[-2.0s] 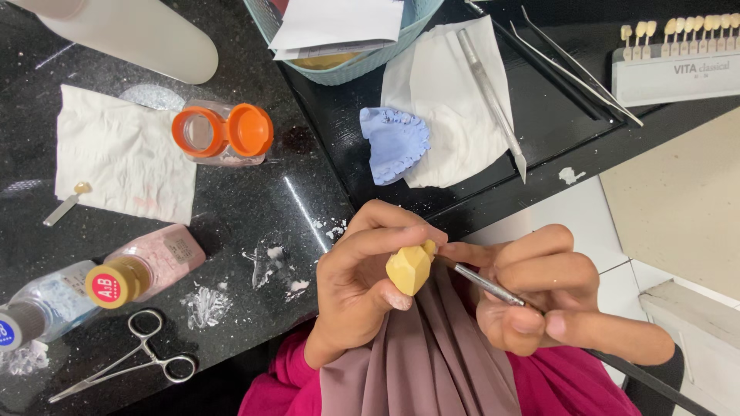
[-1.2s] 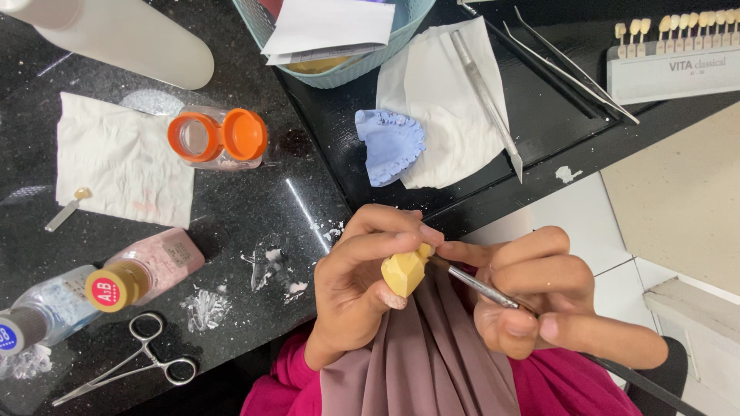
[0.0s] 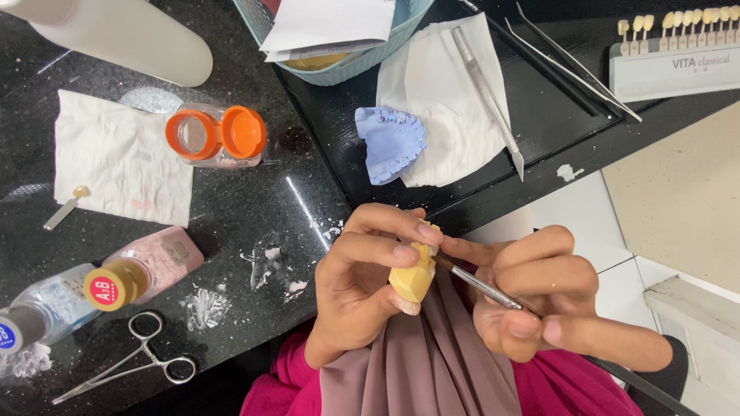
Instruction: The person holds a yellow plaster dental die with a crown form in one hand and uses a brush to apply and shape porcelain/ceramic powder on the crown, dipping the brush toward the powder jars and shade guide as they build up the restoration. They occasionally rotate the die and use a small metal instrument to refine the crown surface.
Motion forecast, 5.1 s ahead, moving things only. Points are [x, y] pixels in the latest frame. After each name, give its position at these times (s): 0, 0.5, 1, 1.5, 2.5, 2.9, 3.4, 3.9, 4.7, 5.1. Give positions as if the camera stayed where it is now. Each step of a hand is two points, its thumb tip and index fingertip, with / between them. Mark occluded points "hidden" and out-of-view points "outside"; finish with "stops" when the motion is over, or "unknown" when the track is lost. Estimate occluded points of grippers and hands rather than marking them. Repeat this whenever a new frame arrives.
yellow plaster dental model with crown: [413, 274] [410, 267] [411, 268] [411, 266] [397, 227] [400, 222] [400, 224] [403, 222] stops
black-handled porcelain brush: [555, 324] [549, 325] [546, 324] [554, 326] [617, 281] [628, 268] [624, 268] [624, 268] [624, 266] [607, 251]
left hand: [413, 302]/[407, 259] [409, 298]/[399, 250] [416, 300]/[396, 249] [407, 295]/[396, 243] [385, 245]/[377, 193] [382, 238]/[377, 184] [384, 240]/[376, 185] [386, 237]/[379, 185] [392, 237]/[381, 185] [396, 236]/[384, 182]
right hand: [531, 311]/[540, 280] [520, 307]/[555, 302] [510, 304]/[545, 308] [524, 307]/[561, 307] [543, 255]/[585, 251] [553, 244]/[595, 240] [540, 242]/[586, 239] [537, 243]/[584, 240] [545, 240]/[588, 237] [552, 245]/[573, 220]

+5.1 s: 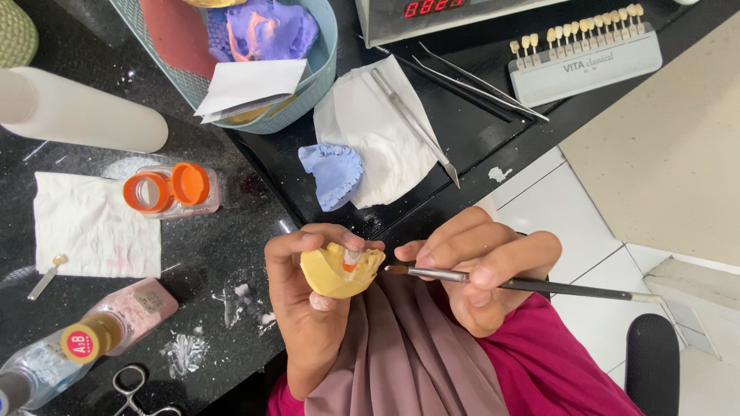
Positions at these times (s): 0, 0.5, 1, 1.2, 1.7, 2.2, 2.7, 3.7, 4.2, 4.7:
yellow plaster dental model with crown: [340, 272] [353, 268] [350, 265] [349, 265] [344, 263] [337, 256] [340, 250] [345, 254] stops
black-handled porcelain brush: [515, 283] [491, 278] [492, 277] [492, 276] [508, 294] [546, 317] [565, 326] [544, 325] [545, 327] [539, 331]
left hand: [325, 292]/[317, 234] [343, 290]/[334, 236] [341, 288]/[334, 229] [338, 286]/[332, 230] [325, 286]/[324, 225] [321, 279]/[313, 220] [323, 269]/[312, 215] [326, 279]/[317, 216] stops
right hand: [467, 283]/[484, 256] [440, 269]/[477, 250] [444, 265]/[477, 245] [442, 266]/[475, 246] [504, 294]/[443, 286] [507, 309]/[516, 276] [521, 317]/[532, 279] [488, 302]/[511, 284] [487, 305]/[509, 286] [480, 309]/[505, 286]

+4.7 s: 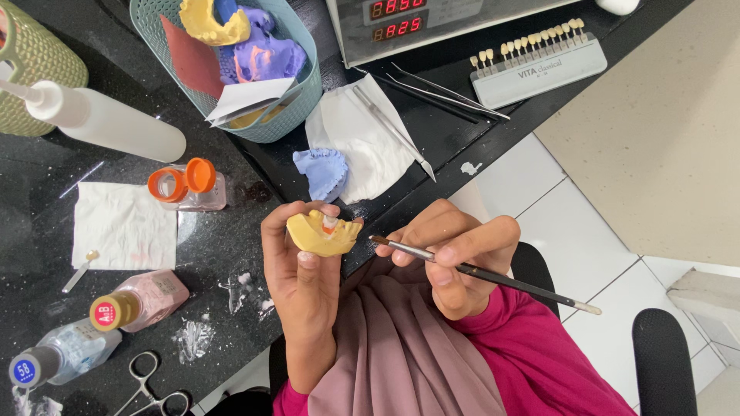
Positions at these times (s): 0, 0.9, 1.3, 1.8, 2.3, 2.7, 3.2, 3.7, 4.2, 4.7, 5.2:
black-handled porcelain brush: [481, 274] [461, 239] [457, 230] [453, 213] [446, 203] [438, 206] [432, 207] [435, 205] [448, 202] [451, 198] [491, 181]
left hand: [305, 252]/[298, 205] [313, 242]/[311, 200] [321, 240]/[316, 198] [320, 237]/[318, 199] [320, 238]/[316, 200] [320, 240]/[314, 203] [319, 240]/[313, 203] stops
right hand: [431, 260]/[450, 239] [424, 233]/[440, 211] [419, 224]/[435, 202] [420, 207]/[435, 185] [405, 193]/[428, 178] [394, 195]/[417, 180] [390, 197]/[411, 185] [392, 199]/[402, 188] [398, 200]/[407, 192] [408, 198]/[412, 185] [425, 202]/[418, 187]

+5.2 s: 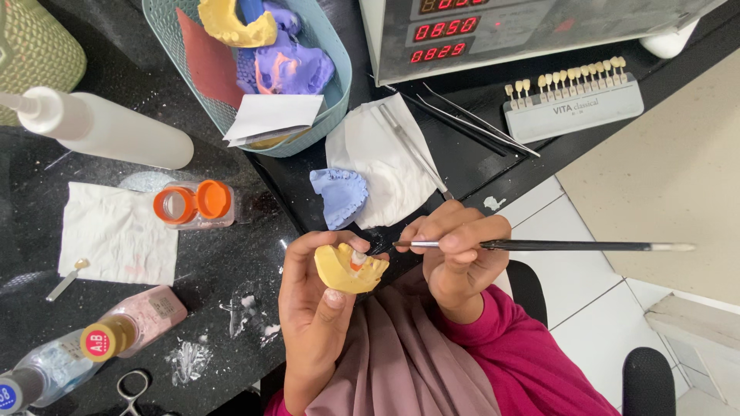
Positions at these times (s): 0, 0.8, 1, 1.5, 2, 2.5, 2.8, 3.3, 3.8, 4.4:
black-handled porcelain brush: [535, 245] [620, 284] [615, 270] [513, 214] [478, 235] [482, 229] [479, 239] [479, 243] [484, 243] [495, 242]
right hand: [461, 257]/[451, 235] [623, 328]/[574, 359] [616, 313]/[570, 348] [532, 274]/[505, 308] [447, 267]/[439, 248] [441, 252]/[446, 233] [435, 251]/[441, 237] [435, 249]/[437, 240] [419, 256]/[440, 243] [415, 246]/[454, 227]

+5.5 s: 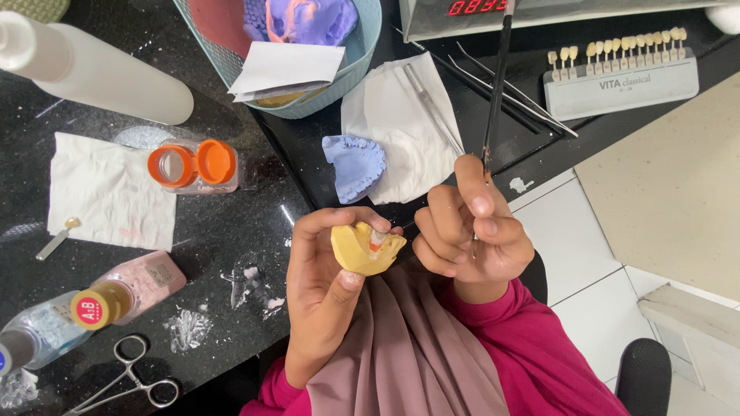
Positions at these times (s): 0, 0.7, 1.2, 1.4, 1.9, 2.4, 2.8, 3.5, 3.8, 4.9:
yellow plaster dental model with crown: [365, 250] [365, 249] [363, 249] [364, 249] [363, 250] [363, 250] [364, 249] [369, 250] [370, 252] [373, 265]
black-handled porcelain brush: [491, 125] [495, 123] [491, 124] [489, 124] [492, 122] [499, 132] [564, 246] [540, 220] [537, 266] [532, 294]
left hand: [358, 268]/[350, 215] [358, 267]/[350, 215] [358, 267]/[348, 215] [356, 268]/[349, 217] [357, 269]/[349, 216] [358, 267]/[348, 215] [355, 270]/[348, 215] [359, 272]/[359, 216] [366, 275]/[360, 222] [378, 293]/[366, 239]
right hand: [487, 225]/[486, 211] [487, 218]/[486, 207] [479, 219]/[482, 209] [479, 219]/[481, 211] [479, 219]/[479, 208] [496, 232]/[492, 217] [462, 254]/[501, 235] [443, 223]/[484, 211] [424, 251]/[479, 239] [402, 258]/[461, 256]

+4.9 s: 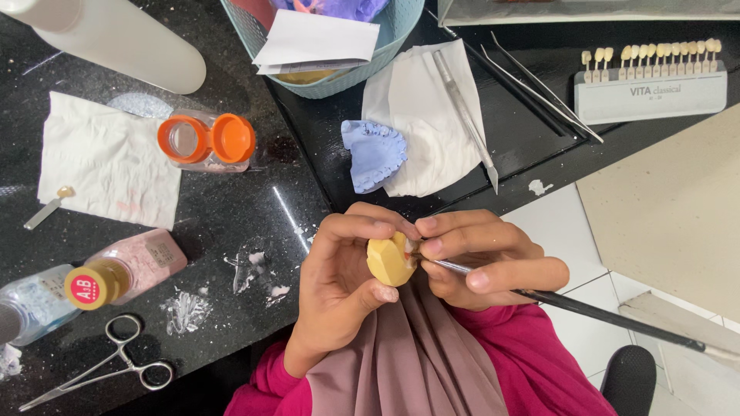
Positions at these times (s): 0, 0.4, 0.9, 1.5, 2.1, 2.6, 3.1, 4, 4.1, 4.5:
yellow plaster dental model with crown: [392, 259] [392, 259] [391, 259] [395, 260] [398, 268] [402, 271] [402, 270] [380, 251] stops
black-handled porcelain brush: [560, 300] [559, 306] [563, 302] [571, 291] [557, 316] [554, 325] [559, 318] [531, 122] [533, 117] [563, 134]
left hand: [396, 289]/[386, 231] [398, 289]/[385, 231] [400, 287]/[386, 232] [398, 289]/[386, 233] [410, 295]/[392, 250] [415, 302]/[393, 260] [416, 301]/[393, 262] [385, 280]/[366, 229] stops
right hand: [421, 253]/[485, 256] [418, 257]/[482, 260] [417, 256]/[481, 259] [428, 260]/[494, 256] [423, 269]/[489, 272] [421, 269]/[485, 273] [423, 265]/[490, 267] [516, 248]/[514, 234] [519, 238]/[515, 224] [518, 255]/[520, 231]

